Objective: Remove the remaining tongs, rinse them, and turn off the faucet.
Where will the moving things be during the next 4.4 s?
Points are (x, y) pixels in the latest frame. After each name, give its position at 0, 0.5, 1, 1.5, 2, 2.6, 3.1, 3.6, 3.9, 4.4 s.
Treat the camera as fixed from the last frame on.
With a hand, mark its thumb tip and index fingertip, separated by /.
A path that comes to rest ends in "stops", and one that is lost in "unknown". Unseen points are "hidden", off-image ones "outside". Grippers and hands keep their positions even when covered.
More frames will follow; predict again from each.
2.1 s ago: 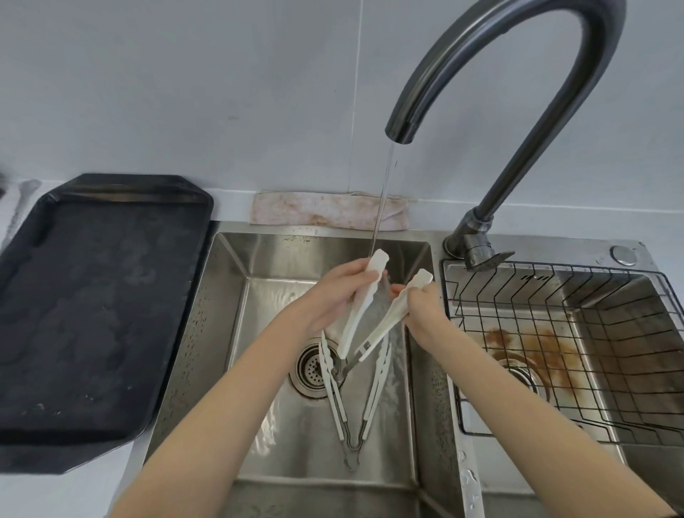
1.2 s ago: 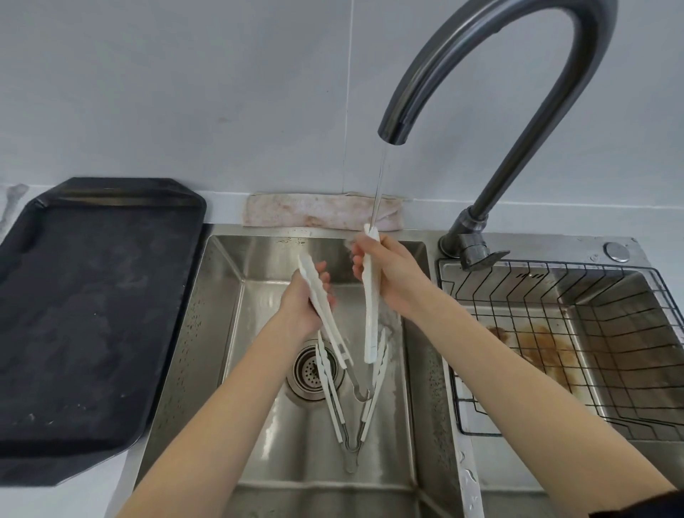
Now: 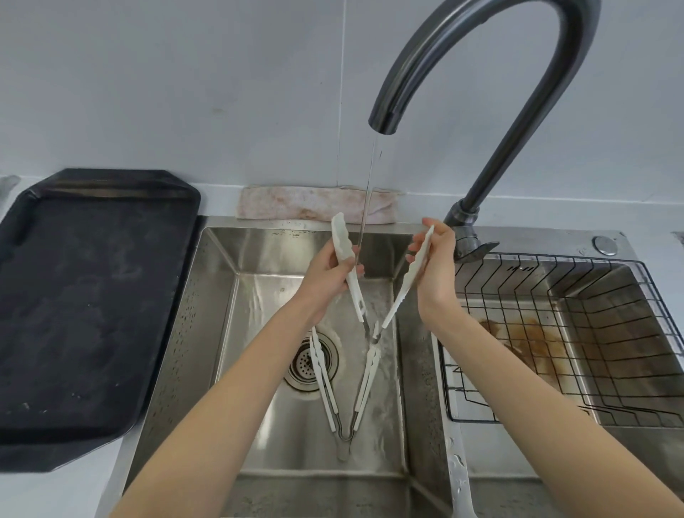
white tongs: (378, 278) (350, 318) (343, 383) (343, 406) (344, 403) (343, 402) (343, 401) (337, 375) (340, 321) (339, 299)
stack of white tongs: (345, 387) (345, 387) (345, 387) (345, 387) (345, 387) (345, 387) (344, 373) (336, 344) (333, 287) (329, 261)
left hand: (351, 257)/(352, 241) (326, 296)/(319, 278) (315, 364)/(315, 351) (314, 385)/(315, 375) (317, 377)/(312, 363) (319, 372)/(308, 364) (332, 367)/(306, 359) (316, 337)/(316, 334) (314, 283)/(313, 287) (312, 267)/(316, 268)
right hand: (426, 236)/(414, 227) (377, 304)/(384, 288) (372, 366)/(378, 352) (375, 387)/(384, 372) (368, 383)/(377, 376) (362, 378)/(380, 375) (355, 371)/(383, 354) (349, 329)/(358, 321) (345, 276)/(353, 266) (332, 207)/(336, 202)

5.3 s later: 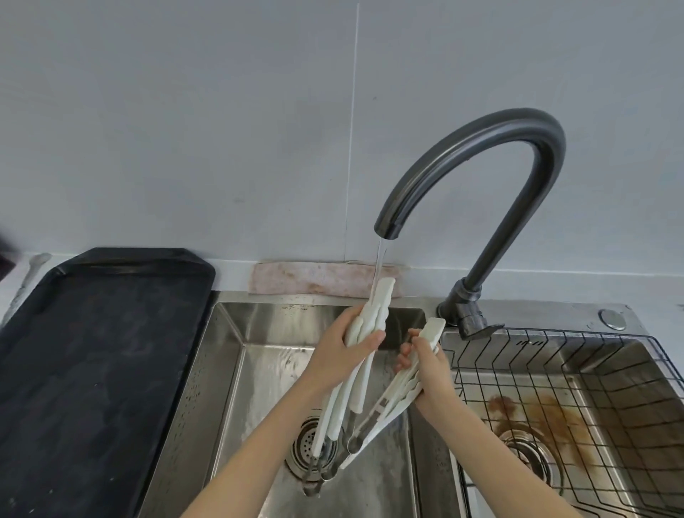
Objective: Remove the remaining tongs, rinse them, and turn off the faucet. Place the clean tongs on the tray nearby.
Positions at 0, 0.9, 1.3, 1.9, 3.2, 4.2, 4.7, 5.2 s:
white tongs: (360, 401) (375, 402) (360, 405) (358, 419) (357, 435) (369, 469) (307, 453) (203, 379)
stack of white tongs: (381, 368) (380, 373) (351, 369) (352, 382) (354, 394) (368, 424) (311, 401) (206, 340)
left hand: (385, 330)/(379, 308) (362, 325)/(362, 336) (324, 336)/(327, 330) (326, 348)/(323, 348) (326, 347)/(320, 350) (330, 382)/(328, 372) (277, 435)/(283, 410) (170, 364)/(180, 351)
right hand: (410, 339)/(408, 332) (408, 328)/(410, 331) (346, 307)/(356, 295) (425, 328)/(415, 323) (412, 357)/(450, 325) (386, 425)/(391, 425) (323, 407)/(332, 416) (221, 337)/(241, 334)

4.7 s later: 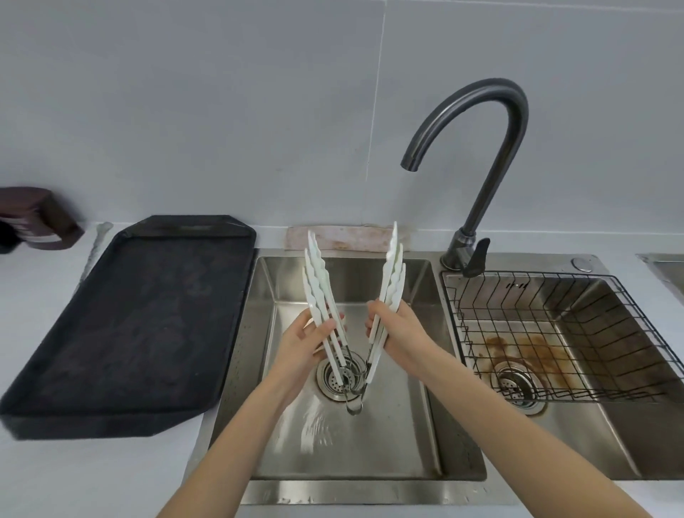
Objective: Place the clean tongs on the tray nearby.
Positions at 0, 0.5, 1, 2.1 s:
white tongs: (354, 333) (269, 292) (211, 282) (200, 291)
stack of white tongs: (355, 299) (269, 265) (213, 261) (203, 269)
left hand: (332, 320)/(335, 305) (247, 278)/(253, 269) (197, 261)/(201, 263) (192, 278)/(167, 269)
right hand: (363, 304)/(372, 307) (282, 262)/(292, 265) (224, 258)/(235, 267) (226, 265)/(233, 251)

